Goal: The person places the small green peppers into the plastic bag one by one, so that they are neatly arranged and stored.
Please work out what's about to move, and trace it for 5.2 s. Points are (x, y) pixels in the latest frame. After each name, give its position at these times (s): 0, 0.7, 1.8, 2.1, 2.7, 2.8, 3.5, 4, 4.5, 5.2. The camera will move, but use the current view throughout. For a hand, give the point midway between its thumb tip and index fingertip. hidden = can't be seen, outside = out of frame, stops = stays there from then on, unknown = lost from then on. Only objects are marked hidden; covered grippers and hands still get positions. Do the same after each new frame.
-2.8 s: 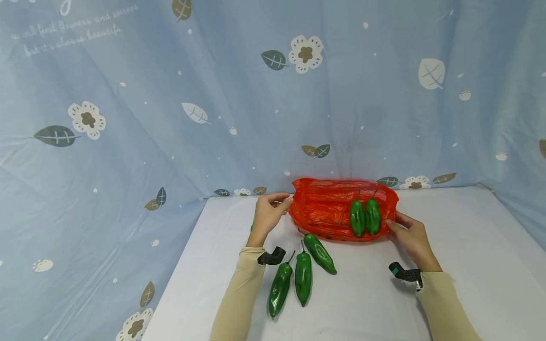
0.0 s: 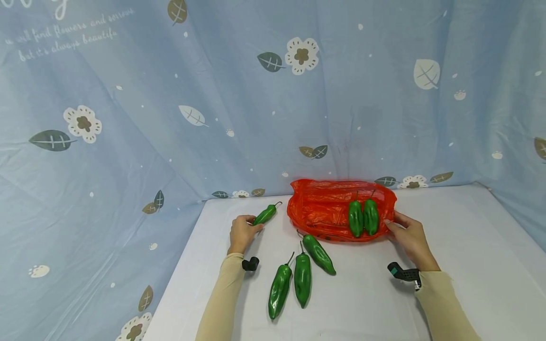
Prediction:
small green pepper: (264, 216) (262, 215) (260, 216) (260, 215) (263, 213) (264, 213) (267, 210) (270, 208) (272, 206) (277, 205)
left hand: (257, 224) (254, 223) (253, 223) (254, 222) (256, 221) (257, 220) (261, 216) (263, 215) (265, 213) (271, 212)

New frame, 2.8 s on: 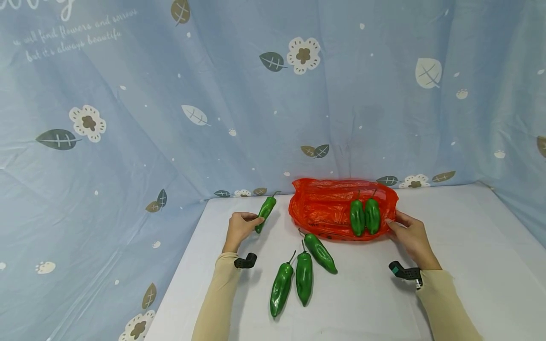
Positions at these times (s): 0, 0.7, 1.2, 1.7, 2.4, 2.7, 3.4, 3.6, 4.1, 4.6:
small green pepper: (265, 212) (269, 209) (272, 207) (274, 205) (279, 204) (282, 203) (292, 201) (294, 201) (300, 200) (307, 201)
left hand: (259, 219) (262, 215) (265, 214) (267, 212) (273, 211) (275, 211) (285, 207) (288, 208) (294, 207) (301, 207)

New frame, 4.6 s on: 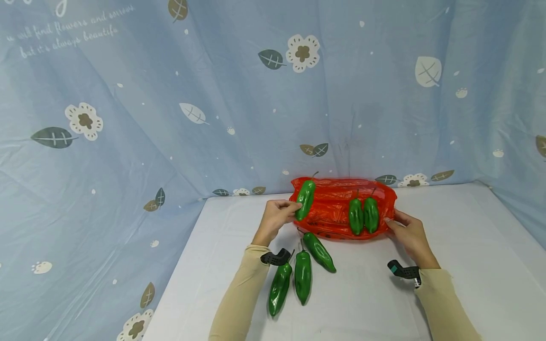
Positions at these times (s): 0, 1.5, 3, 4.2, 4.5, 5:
small green pepper: (305, 200) (327, 207) (341, 213) (343, 217) stops
left hand: (299, 206) (323, 213) (338, 219) (342, 226) stops

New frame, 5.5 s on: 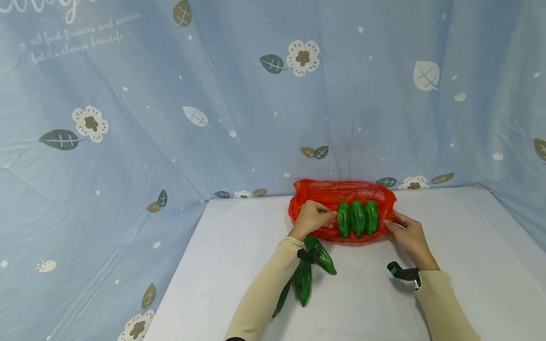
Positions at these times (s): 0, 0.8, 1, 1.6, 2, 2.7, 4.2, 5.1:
left hand: (335, 216) (310, 212) (302, 213) (281, 233) (269, 246) (267, 264) (276, 286) (275, 285)

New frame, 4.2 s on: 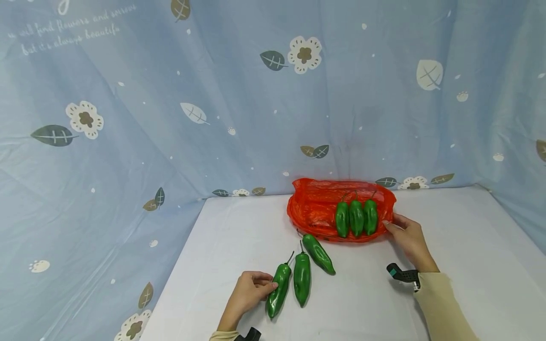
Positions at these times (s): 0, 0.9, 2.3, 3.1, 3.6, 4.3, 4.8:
small green pepper: (279, 290) (279, 289) (282, 265) (287, 249) (292, 239) (300, 223) (304, 216)
left hand: (274, 286) (274, 286) (278, 260) (282, 245) (286, 235) (294, 219) (298, 213)

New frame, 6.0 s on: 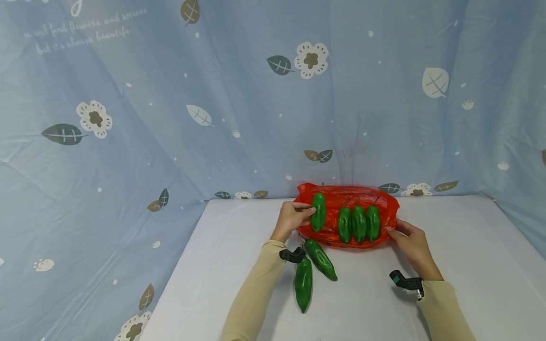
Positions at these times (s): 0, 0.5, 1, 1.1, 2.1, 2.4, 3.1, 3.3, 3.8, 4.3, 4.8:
small green pepper: (318, 212) (324, 213) (333, 219) (334, 220) (331, 222) stops
left hand: (313, 209) (319, 210) (328, 216) (329, 217) (326, 219) (327, 220) (330, 222) (330, 222) (330, 222) (328, 216) (318, 212)

